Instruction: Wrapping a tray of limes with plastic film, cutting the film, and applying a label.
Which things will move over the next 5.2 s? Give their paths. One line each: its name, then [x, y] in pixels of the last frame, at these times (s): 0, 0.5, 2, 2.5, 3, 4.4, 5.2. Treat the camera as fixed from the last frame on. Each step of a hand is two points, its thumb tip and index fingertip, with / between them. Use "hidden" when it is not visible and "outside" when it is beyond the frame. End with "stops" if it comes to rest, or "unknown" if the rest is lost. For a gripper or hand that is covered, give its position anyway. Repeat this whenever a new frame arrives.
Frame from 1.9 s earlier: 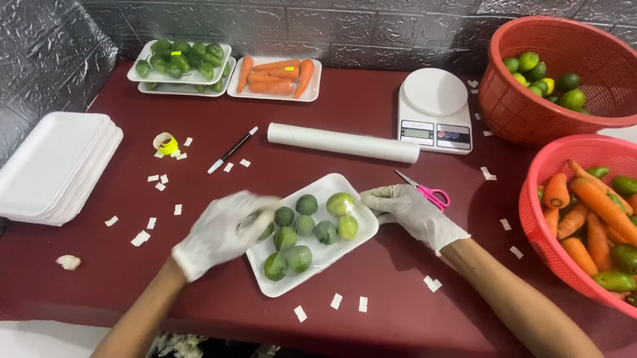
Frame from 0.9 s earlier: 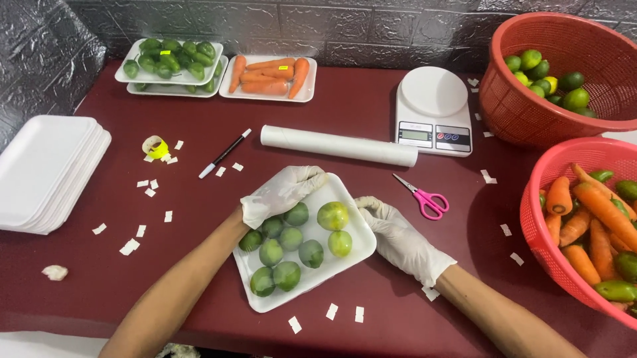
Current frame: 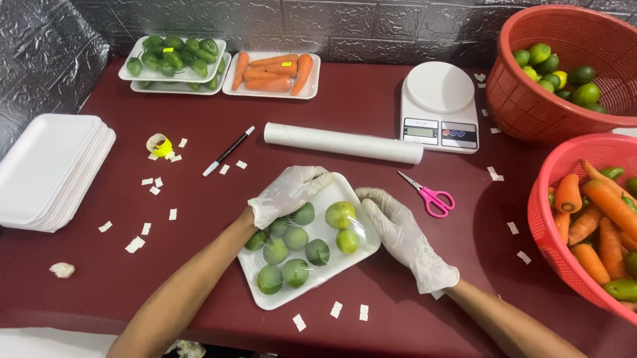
white foam tray of limes in plastic film: [307, 240] [310, 246] [343, 212] [344, 199] [323, 270] [327, 279] [326, 283]
left hand: [329, 180]/[332, 191] [338, 186]/[339, 194] [275, 136]/[306, 173] [290, 149]/[310, 163] [311, 196]/[323, 195] [340, 204]/[334, 211] [335, 198]/[333, 202]
right hand: [360, 200]/[349, 194] [356, 194]/[336, 186] [400, 169]/[390, 189] [405, 176]/[396, 195] [359, 203]/[346, 209] [351, 211]/[348, 227] [345, 213]/[346, 231]

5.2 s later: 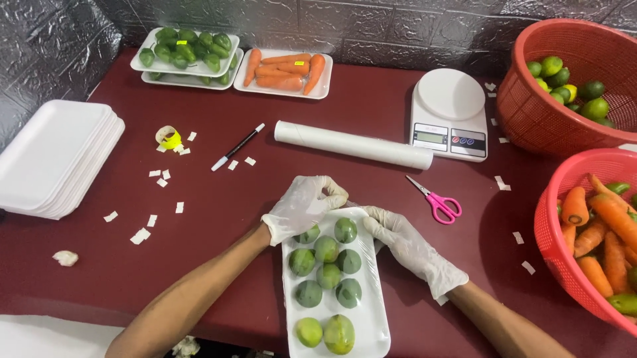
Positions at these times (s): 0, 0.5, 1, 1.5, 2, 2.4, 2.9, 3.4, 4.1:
left hand: [346, 199]/[343, 203] [339, 216]/[339, 214] [347, 216]/[353, 198] [325, 172]/[342, 199] [334, 209]/[345, 205] [335, 210]/[346, 207] [338, 199]/[339, 197] [342, 216]/[341, 211] [337, 201]/[333, 205]
right hand: [357, 215]/[356, 233] [361, 220]/[345, 212] [362, 220]/[352, 227] [372, 209]/[360, 214] [376, 210]/[367, 221] [369, 206]/[366, 228] [365, 202]/[359, 221] [360, 200]/[371, 231] [359, 203]/[369, 232]

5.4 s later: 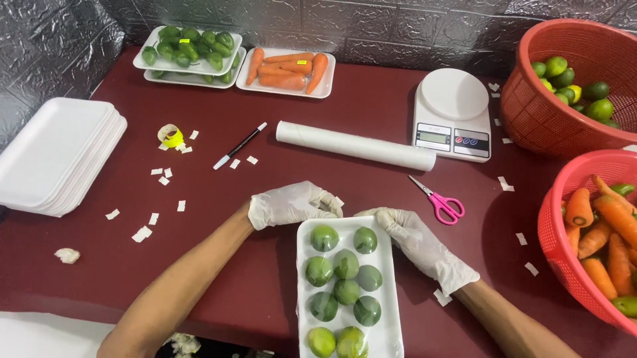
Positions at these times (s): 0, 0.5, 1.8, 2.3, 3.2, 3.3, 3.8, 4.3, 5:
white foam tray of limes in plastic film: [347, 293] [351, 295] [355, 292] [354, 298] [365, 283] stops
left hand: [341, 222]/[342, 220] [348, 217]/[348, 213] [354, 209]/[354, 207] [351, 217]/[350, 214] [340, 181]/[362, 219] [342, 186]/[359, 223] [356, 191]/[361, 219] [342, 200]/[337, 207] [341, 204]/[342, 210]
right hand: [361, 201]/[372, 234] [358, 209]/[358, 230] [369, 215]/[354, 211] [364, 216]/[355, 225] [369, 203]/[377, 224] [374, 201]/[381, 220] [377, 204]/[378, 217] [375, 204]/[378, 220] [377, 201]/[384, 222]

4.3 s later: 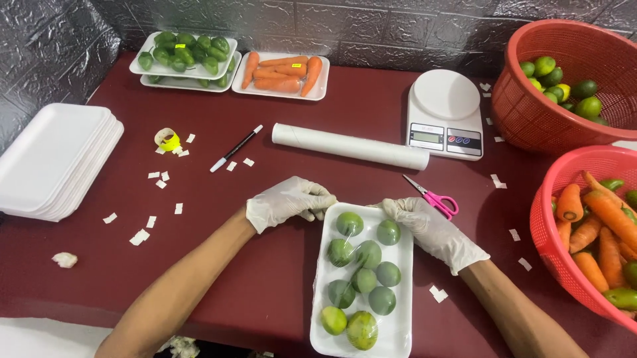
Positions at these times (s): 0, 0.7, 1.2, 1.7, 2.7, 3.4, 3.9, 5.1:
white foam tray of limes in plastic film: [363, 279] [364, 280] [365, 279] [364, 277] [369, 285] [373, 262] [356, 224] [351, 244]
left hand: [337, 200]/[333, 207] [337, 204]/[338, 210] [337, 197]/[342, 193] [336, 208]/[340, 183] [347, 205]/[352, 185] [349, 197]/[358, 211] [327, 179]/[341, 180] [338, 199]/[340, 204]
right hand: [370, 203]/[374, 219] [372, 200]/[380, 220] [372, 199]/[381, 221] [370, 199]/[378, 221] [373, 209]/[372, 224] [392, 196]/[389, 211] [399, 177]/[396, 191] [396, 181]/[386, 207]

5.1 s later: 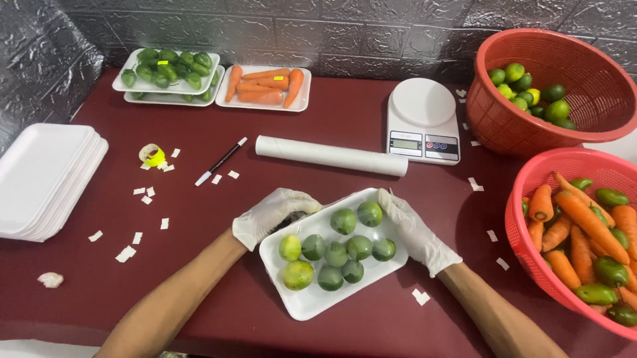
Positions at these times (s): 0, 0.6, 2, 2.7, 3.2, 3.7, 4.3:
white foam tray of limes in plastic film: [333, 253] [332, 248] [343, 240] [341, 236] [343, 237] [351, 220] [350, 218]
left hand: [320, 210]/[322, 214] [326, 220]/[333, 212] [309, 201]/[319, 196] [308, 197]/[312, 199] [295, 190]/[296, 189] [295, 204]/[293, 196] [291, 199]/[293, 191]
right hand: [373, 190]/[365, 215] [373, 181]/[361, 202] [388, 176]/[359, 193] [383, 174]/[357, 186] [385, 179]/[364, 194] [398, 168]/[381, 183] [401, 172]/[380, 177]

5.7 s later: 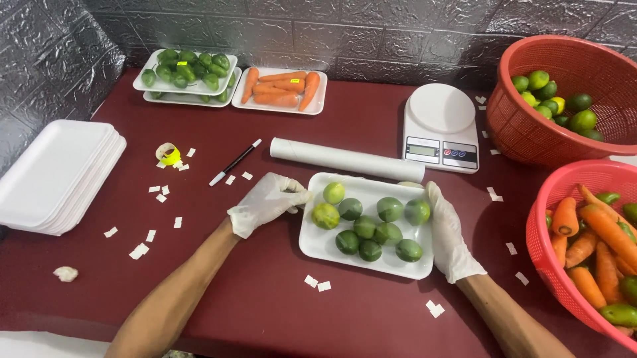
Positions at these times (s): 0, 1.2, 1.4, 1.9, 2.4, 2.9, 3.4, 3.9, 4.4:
white foam tray of limes in plastic film: [368, 225] [366, 228] [364, 227] [354, 243] [350, 247] [351, 248] [349, 246] [350, 245] [345, 230]
left hand: [309, 198]/[309, 202] [309, 200]/[303, 195] [307, 183]/[305, 163] [324, 195]/[335, 197] [329, 196]/[340, 196] [327, 201]/[339, 201] [324, 195]/[333, 198] [322, 195]/[330, 199] [314, 185]/[322, 189]
right hand: [423, 179]/[400, 181] [417, 176]/[395, 190] [415, 177]/[394, 192] [399, 187]/[378, 199] [396, 190]/[370, 206] [401, 189]/[368, 198] [405, 189]/[370, 194] [393, 184]/[374, 201] [413, 185]/[373, 186]

